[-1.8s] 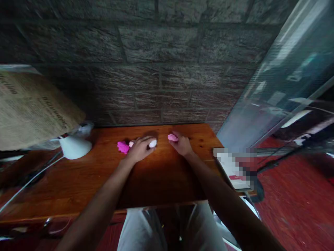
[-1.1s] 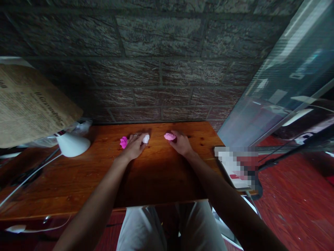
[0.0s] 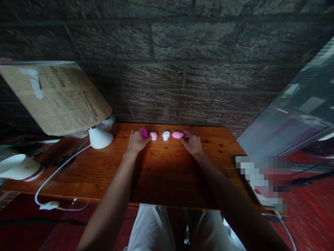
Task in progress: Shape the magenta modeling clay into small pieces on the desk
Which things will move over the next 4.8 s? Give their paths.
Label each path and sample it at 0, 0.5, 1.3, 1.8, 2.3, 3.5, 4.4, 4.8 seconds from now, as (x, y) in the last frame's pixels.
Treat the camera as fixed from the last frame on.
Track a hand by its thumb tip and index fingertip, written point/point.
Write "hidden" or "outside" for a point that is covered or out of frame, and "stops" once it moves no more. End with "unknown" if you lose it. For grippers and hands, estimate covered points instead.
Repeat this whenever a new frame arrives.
large magenta clay lump: (145, 133) (158, 130) (167, 146) (150, 131) (137, 128) (159, 138) (172, 144) (172, 140)
pink clay lump: (177, 135) (177, 134) (178, 134) (174, 131) (155, 126) (125, 139) stops
left hand: (151, 136)/(147, 133) (166, 134)/(159, 126) (171, 129)/(171, 142) (161, 126)/(155, 137) (146, 121)/(148, 134) (163, 137)/(159, 137) (172, 150)/(169, 153) (179, 149)/(173, 151)
right hand: (181, 138)/(181, 131) (178, 134)/(176, 133) (179, 135)/(180, 130) (171, 133)/(174, 131) (155, 131)/(154, 126) (172, 141)/(171, 141) (170, 147)/(171, 147) (174, 143)/(173, 140)

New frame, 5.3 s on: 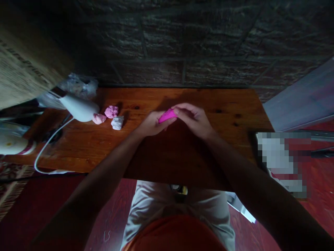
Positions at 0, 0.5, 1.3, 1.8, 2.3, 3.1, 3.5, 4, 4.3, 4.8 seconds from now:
large magenta clay lump: (168, 116) (162, 111) (161, 64) (177, 105) (173, 117) (175, 119) (180, 114) (175, 107) (173, 110) (172, 111)
left hand: (177, 119)/(167, 128) (170, 112)/(165, 114) (167, 57)/(172, 67) (182, 106)/(182, 109) (177, 119)/(174, 119) (182, 121)/(177, 126) (179, 111)/(181, 123) (181, 112)/(175, 121) (179, 113)/(172, 119) (181, 115)/(178, 115)
right hand: (173, 111)/(170, 111) (182, 104)/(171, 113) (190, 96)/(176, 109) (192, 96)/(179, 108) (176, 111)/(175, 113) (175, 107)/(183, 124) (184, 100)/(184, 123) (188, 99)/(181, 122) (182, 102)/(177, 110) (177, 108)/(172, 110)

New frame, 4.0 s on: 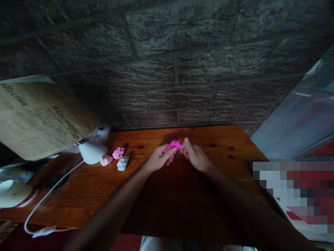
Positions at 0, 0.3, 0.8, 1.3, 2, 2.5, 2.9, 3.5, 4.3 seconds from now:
large magenta clay lump: (173, 146) (171, 148) (171, 149) (171, 148) (170, 146) (163, 140) (174, 147) (175, 152) (176, 149)
left hand: (178, 151)/(174, 158) (177, 150)/(172, 156) (178, 152)/(177, 151) (177, 151)/(174, 151) (175, 149)/(174, 148) (168, 142)/(165, 141) (176, 153)/(177, 149) (179, 157)/(177, 155) (172, 143)/(171, 159)
right hand: (182, 140)/(180, 158) (178, 142)/(175, 147) (174, 147)/(171, 148) (174, 147)/(171, 145) (176, 145)/(176, 145) (189, 129)/(189, 142) (172, 151)/(178, 155) (174, 152)/(180, 153) (178, 142)/(184, 154)

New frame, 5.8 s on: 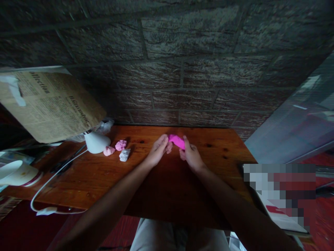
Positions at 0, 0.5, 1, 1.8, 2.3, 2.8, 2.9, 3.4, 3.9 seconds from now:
large magenta clay lump: (177, 142) (173, 143) (172, 147) (174, 149) (171, 146) stops
left hand: (168, 137)/(170, 144) (173, 140)/(176, 141) (179, 145)/(177, 149) (175, 144)/(180, 148) (176, 144)/(179, 144) (179, 149)/(177, 151) (179, 149)/(177, 151) (178, 150)/(178, 145) (176, 146)/(176, 139)
right hand: (182, 134)/(181, 152) (175, 139)/(174, 156) (175, 144)/(173, 139) (179, 141)/(174, 138) (178, 139)/(176, 144) (176, 143)/(175, 146) (176, 143)/(175, 145) (177, 145)/(176, 144) (177, 147)/(174, 142)

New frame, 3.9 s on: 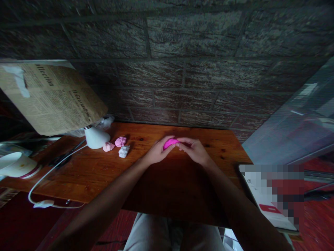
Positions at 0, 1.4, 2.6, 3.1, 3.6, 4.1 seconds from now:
large magenta clay lump: (171, 143) (171, 147) (171, 144) (165, 142) (151, 139) (138, 141)
left hand: (175, 145)/(176, 139) (174, 149)/(174, 145) (174, 147)/(174, 147) (168, 144)/(168, 142) (152, 138)/(152, 139) (165, 136)/(165, 131)
right hand: (177, 146)/(174, 141) (175, 148)/(172, 146) (176, 147)/(173, 147) (179, 140)/(178, 139) (180, 138)/(177, 138) (179, 140)/(178, 136)

